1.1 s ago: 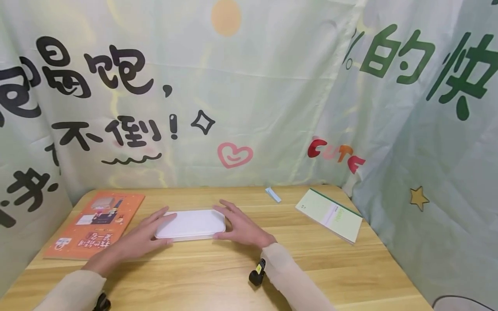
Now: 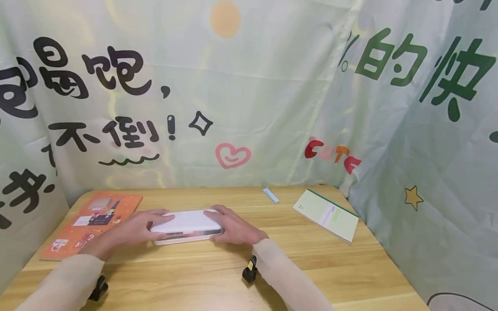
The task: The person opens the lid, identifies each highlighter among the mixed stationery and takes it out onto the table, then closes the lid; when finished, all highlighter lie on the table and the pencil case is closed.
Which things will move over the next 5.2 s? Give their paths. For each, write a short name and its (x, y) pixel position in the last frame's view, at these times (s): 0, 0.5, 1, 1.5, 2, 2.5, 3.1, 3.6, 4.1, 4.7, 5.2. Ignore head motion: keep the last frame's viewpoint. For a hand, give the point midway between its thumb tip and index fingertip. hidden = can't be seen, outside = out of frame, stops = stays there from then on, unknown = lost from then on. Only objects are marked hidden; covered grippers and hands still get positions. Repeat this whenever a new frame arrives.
peach highlighter: hidden hidden (181, 229) (181, 229) (181, 229) (181, 229) (181, 229) (181, 228) (191, 220) (240, 206) (247, 210)
left hand: (175, 229) (172, 217) (169, 204) (161, 212) (173, 217) (174, 222) unknown
right hand: (210, 226) (214, 221) (222, 223) (218, 213) (219, 212) (206, 214) (197, 232) (196, 236) (213, 219) (256, 208) (262, 211)

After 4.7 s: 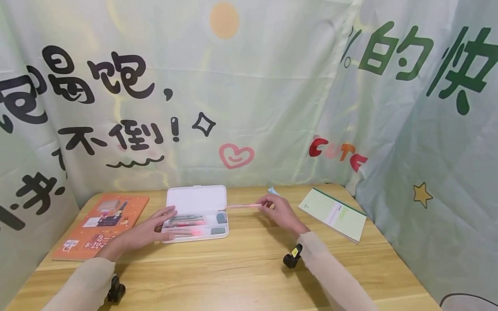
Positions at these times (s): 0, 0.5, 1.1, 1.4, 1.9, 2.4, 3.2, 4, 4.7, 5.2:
right hand: (261, 208) (267, 211) (268, 210) (268, 210) (268, 210) (268, 211) (222, 218) (202, 238) stops

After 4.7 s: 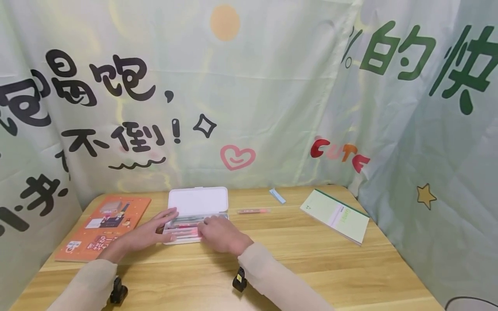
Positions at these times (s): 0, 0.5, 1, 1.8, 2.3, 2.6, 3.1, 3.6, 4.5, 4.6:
coral pink highlighter: (186, 231) (188, 230) (204, 219) (249, 217) (255, 219) stops
right hand: (206, 238) (203, 238) (223, 219) (265, 218) (268, 220) (267, 219) (268, 220) (268, 219) (216, 226) (209, 231)

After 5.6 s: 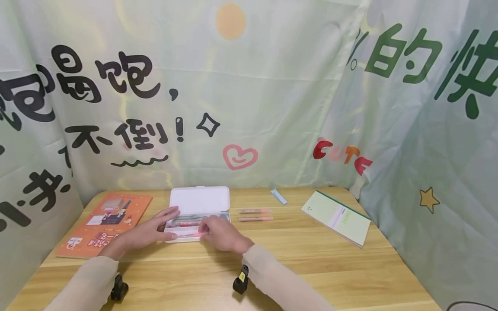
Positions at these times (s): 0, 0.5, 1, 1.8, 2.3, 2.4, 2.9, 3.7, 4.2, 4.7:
pink highlighter: (188, 232) (200, 225) (239, 216) (257, 226) stops
right hand: (204, 238) (217, 226) (255, 219) (272, 227) (271, 228) (271, 227) (265, 222) (214, 220) (211, 225) (216, 219)

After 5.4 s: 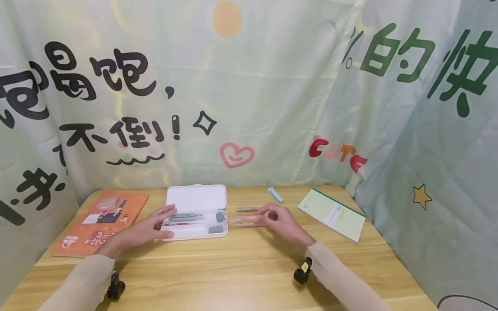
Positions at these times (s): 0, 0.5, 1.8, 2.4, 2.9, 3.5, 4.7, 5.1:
orange highlighter: (245, 219) (254, 231) stops
gray-green highlighter: (188, 217) (188, 217) (188, 217) (188, 217) (188, 217) (187, 218) (222, 208) (247, 220)
right hand: (259, 217) (274, 232) (274, 232) (251, 213) (212, 213) (204, 221) (240, 208) (266, 221)

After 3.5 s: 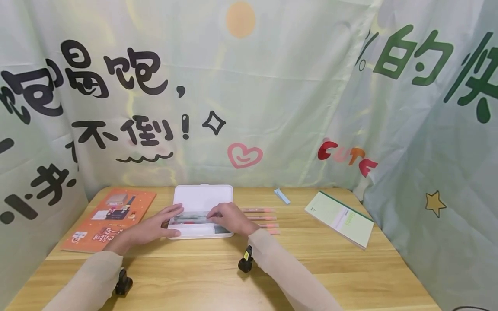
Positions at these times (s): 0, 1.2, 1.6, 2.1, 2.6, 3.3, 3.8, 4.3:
gray-green highlighter: (195, 218) (230, 208) (255, 222) (263, 242) (263, 243) (263, 243) (263, 244) (275, 244)
right hand: (211, 221) (248, 209) (274, 223) (280, 241) (279, 244) (279, 243) (278, 241) (257, 216)

